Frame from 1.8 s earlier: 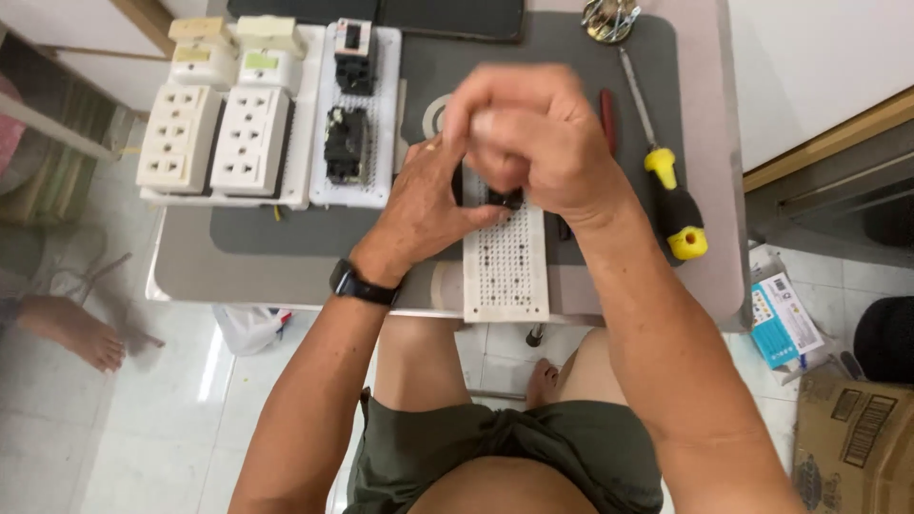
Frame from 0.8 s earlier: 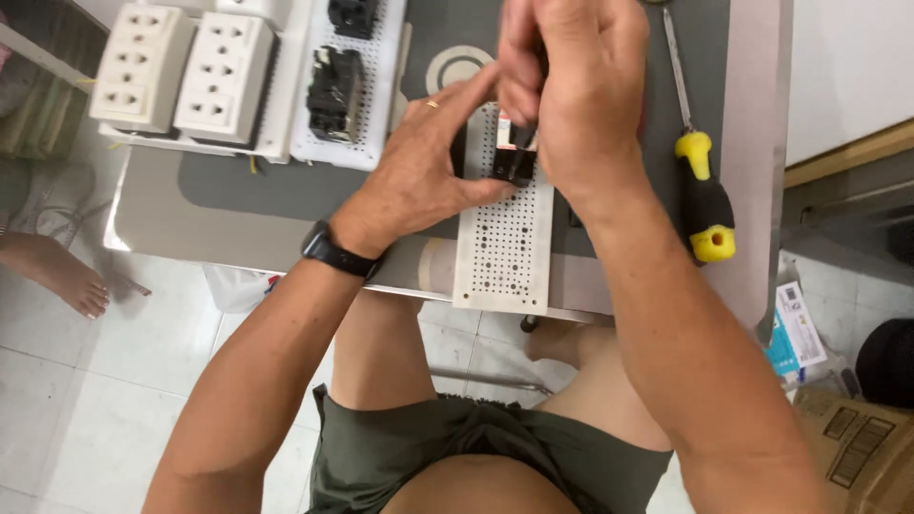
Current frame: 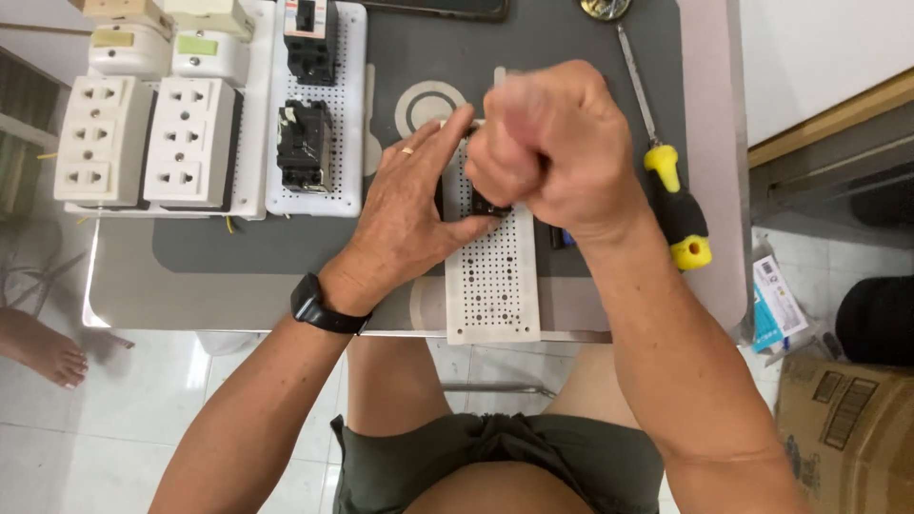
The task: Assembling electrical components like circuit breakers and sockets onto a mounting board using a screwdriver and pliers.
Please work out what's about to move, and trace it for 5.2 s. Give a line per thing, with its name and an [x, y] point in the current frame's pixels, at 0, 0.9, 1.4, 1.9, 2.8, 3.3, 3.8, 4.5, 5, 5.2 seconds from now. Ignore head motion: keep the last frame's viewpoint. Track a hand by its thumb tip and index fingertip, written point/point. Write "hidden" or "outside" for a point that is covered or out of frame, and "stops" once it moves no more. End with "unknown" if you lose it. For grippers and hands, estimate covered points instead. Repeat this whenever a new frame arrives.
black precision screwdriver with blue cap: hidden hidden hidden hidden [509, 175] [510, 168] [667, 126] [551, 121] [560, 86] [561, 101]
black circuit breaker with white label: [490, 194] [492, 199] [487, 196] [481, 191] [481, 176] [484, 175] [503, 196] [498, 190] [492, 192] [491, 192]
left hand: [490, 226]/[464, 109] [494, 222]/[481, 142] [497, 220]/[486, 147] [489, 227]/[464, 108] [486, 228]/[465, 119] [504, 220]/[481, 129] [509, 248]/[466, 107] [505, 246]/[462, 115] stops
right hand: [501, 94]/[532, 170] [460, 109]/[511, 183] [441, 124]/[461, 202] [477, 111]/[485, 172] [490, 166]/[467, 141] [529, 173]/[444, 139] [663, 116]/[634, 76] [562, 111]/[531, 55] [569, 61]/[538, 20] [559, 74]/[537, 49]

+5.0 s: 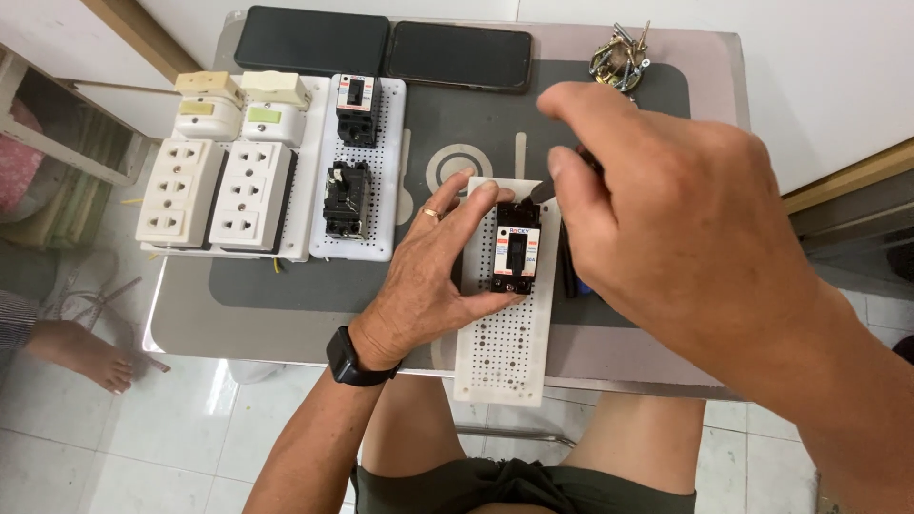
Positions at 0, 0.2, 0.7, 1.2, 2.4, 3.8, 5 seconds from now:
black precision screwdriver with blue cap: [574, 168] [576, 179] [537, 186] [504, 142] [544, 166] hidden [548, 183]
phone in dark green case: [311, 41] [311, 41] [311, 41] [311, 41] [311, 41] [326, 4] [295, 26]
left hand: [524, 294]/[487, 186] [523, 294]/[487, 186] [525, 285]/[516, 218] [526, 306]/[504, 184] [520, 309]/[500, 186] [332, 42]/[307, 24] [281, 75]/[312, 6]
right hand: [582, 149]/[556, 118] [574, 157]/[555, 139] [523, 160]/[488, 168] [507, 144]/[534, 143] [526, 161]/[505, 124] [554, 171]/[511, 159] [555, 172]/[503, 139]

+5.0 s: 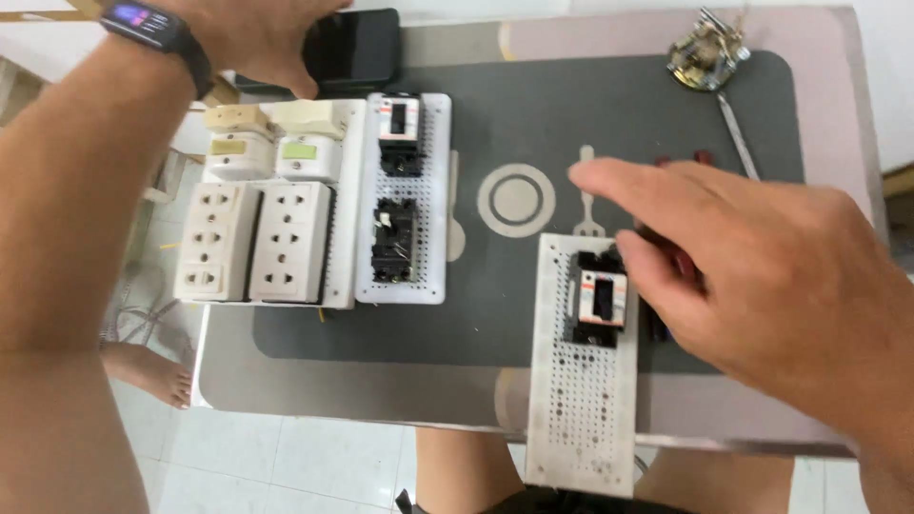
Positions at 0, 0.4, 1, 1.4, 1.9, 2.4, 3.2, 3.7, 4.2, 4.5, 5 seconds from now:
black precision screwdriver with blue cap: [646, 237] [653, 232] [664, 224] [666, 225] [668, 226] [812, 273] hidden hidden [720, 494] [717, 497] [711, 509]
black circuit breaker with white label: [600, 300] [600, 300] [607, 305] [601, 308] [614, 305] [611, 299] [656, 155] [600, 49] [588, 70] stops
cream perforated mounting board: [584, 363] [584, 363] [584, 363] [584, 363] [584, 363] [584, 363] [584, 363] [584, 363] [584, 363] [584, 363] [475, 399]
right hand: [653, 220]/[585, 183] [641, 214]/[635, 192] [649, 213]/[644, 178] [651, 222]/[600, 195] [677, 213]/[630, 183] [780, 239]/[776, 188] unknown

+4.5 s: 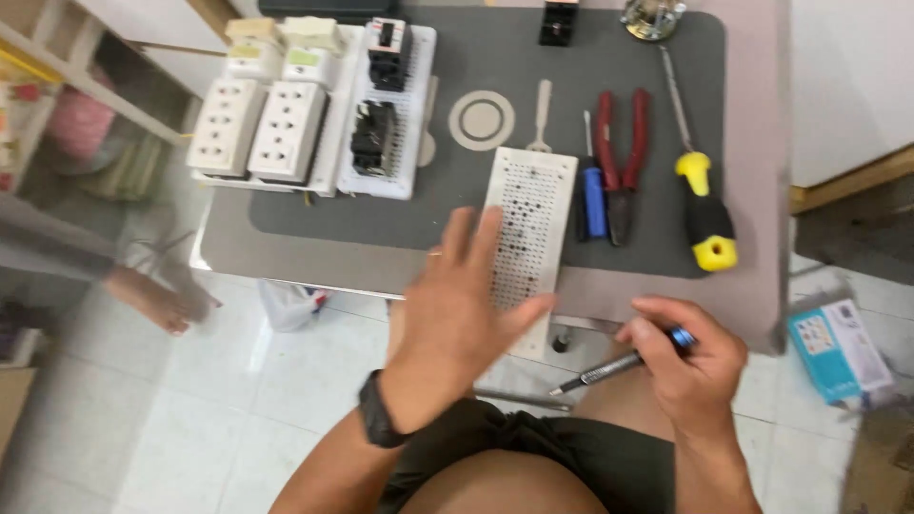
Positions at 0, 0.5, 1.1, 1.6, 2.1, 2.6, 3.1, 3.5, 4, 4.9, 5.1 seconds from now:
black precision screwdriver with blue cap: [623, 363] [614, 366] [614, 376] [624, 372] [619, 368] [641, 353] [565, 221] [502, 224] [511, 262] hidden hidden
cream perforated mounting board: [526, 246] [434, 270] [872, 78] [736, 97] stops
white perforated board with two breakers: [387, 110] [387, 110] [387, 110] [387, 110] [400, 102] [507, 192] [505, 184] stops
left hand: [541, 296]/[492, 213] [450, 340]/[422, 260] outside/[865, 38] [834, 116]/[783, 85] [399, 134]/[363, 78] [542, 274]/[486, 188] [504, 278]/[494, 177] [503, 278]/[490, 174] [499, 264]/[489, 174] [491, 243]/[496, 180] [495, 268]/[501, 175]
right hand: [638, 318]/[636, 303] [629, 319]/[625, 304] [621, 332]/[617, 318] [627, 334]/[625, 321] [621, 335]/[618, 312] [673, 301]/[666, 261] [657, 185]/[655, 137] [568, 207]/[538, 189] [466, 254]/[440, 258] [445, 252]/[422, 268] [482, 182]/[466, 155]

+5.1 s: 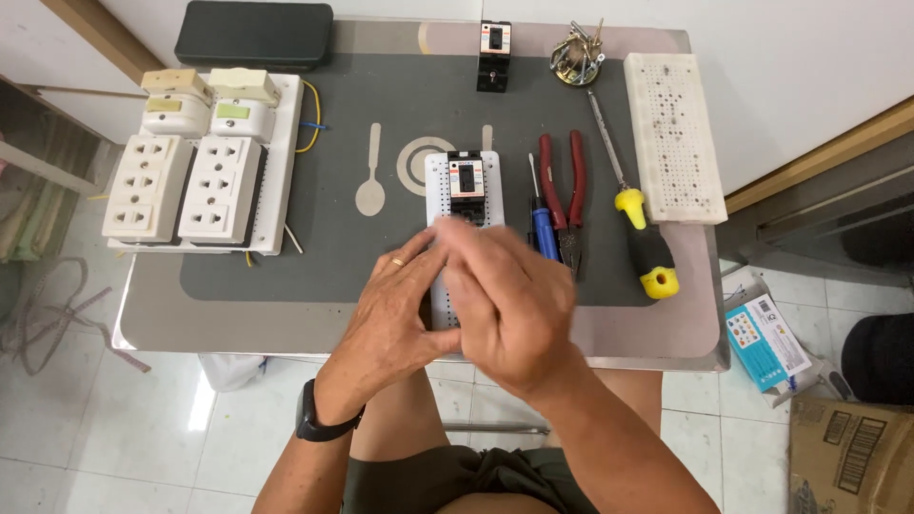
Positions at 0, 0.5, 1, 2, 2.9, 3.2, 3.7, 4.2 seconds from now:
left hand: [468, 328]/[466, 233] [477, 335]/[460, 239] [486, 334]/[454, 238] [486, 331]/[458, 247] [485, 337]/[451, 241] [479, 338]/[450, 245] [471, 341]/[444, 242] [480, 330]/[443, 235]
right hand: [457, 263]/[438, 238] [462, 298]/[506, 322] [466, 279]/[449, 274] [466, 291]/[422, 278] [479, 294]/[461, 283] [458, 317]/[448, 294] [442, 333]/[396, 305] [503, 310]/[459, 311]

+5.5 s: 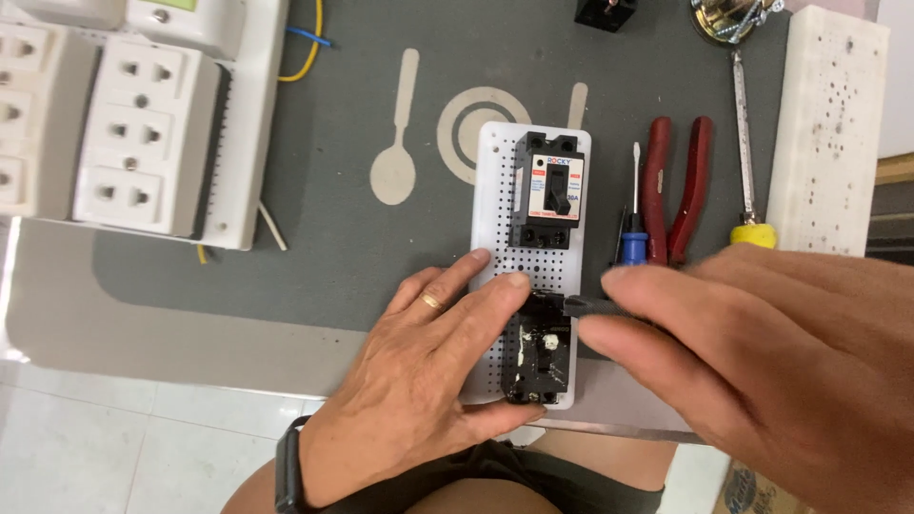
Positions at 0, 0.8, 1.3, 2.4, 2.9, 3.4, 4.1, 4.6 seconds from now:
black precision screwdriver with blue cap: [614, 308] [577, 327] [549, 341] hidden hidden hidden hidden [566, 344]
left hand: [539, 406]/[516, 285] [532, 411]/[510, 277] [531, 412]/[515, 284] [563, 446]/[542, 294] [568, 449]/[546, 300] [556, 438]/[535, 289] [533, 413]/[520, 290] [535, 412]/[514, 281]
right hand: [593, 346]/[632, 257] [592, 321]/[550, 305] [590, 304]/[545, 308] [611, 337]/[547, 322] [620, 329]/[562, 333] [558, 300]/[565, 275] [609, 314]/[552, 312] [613, 321]/[557, 316]

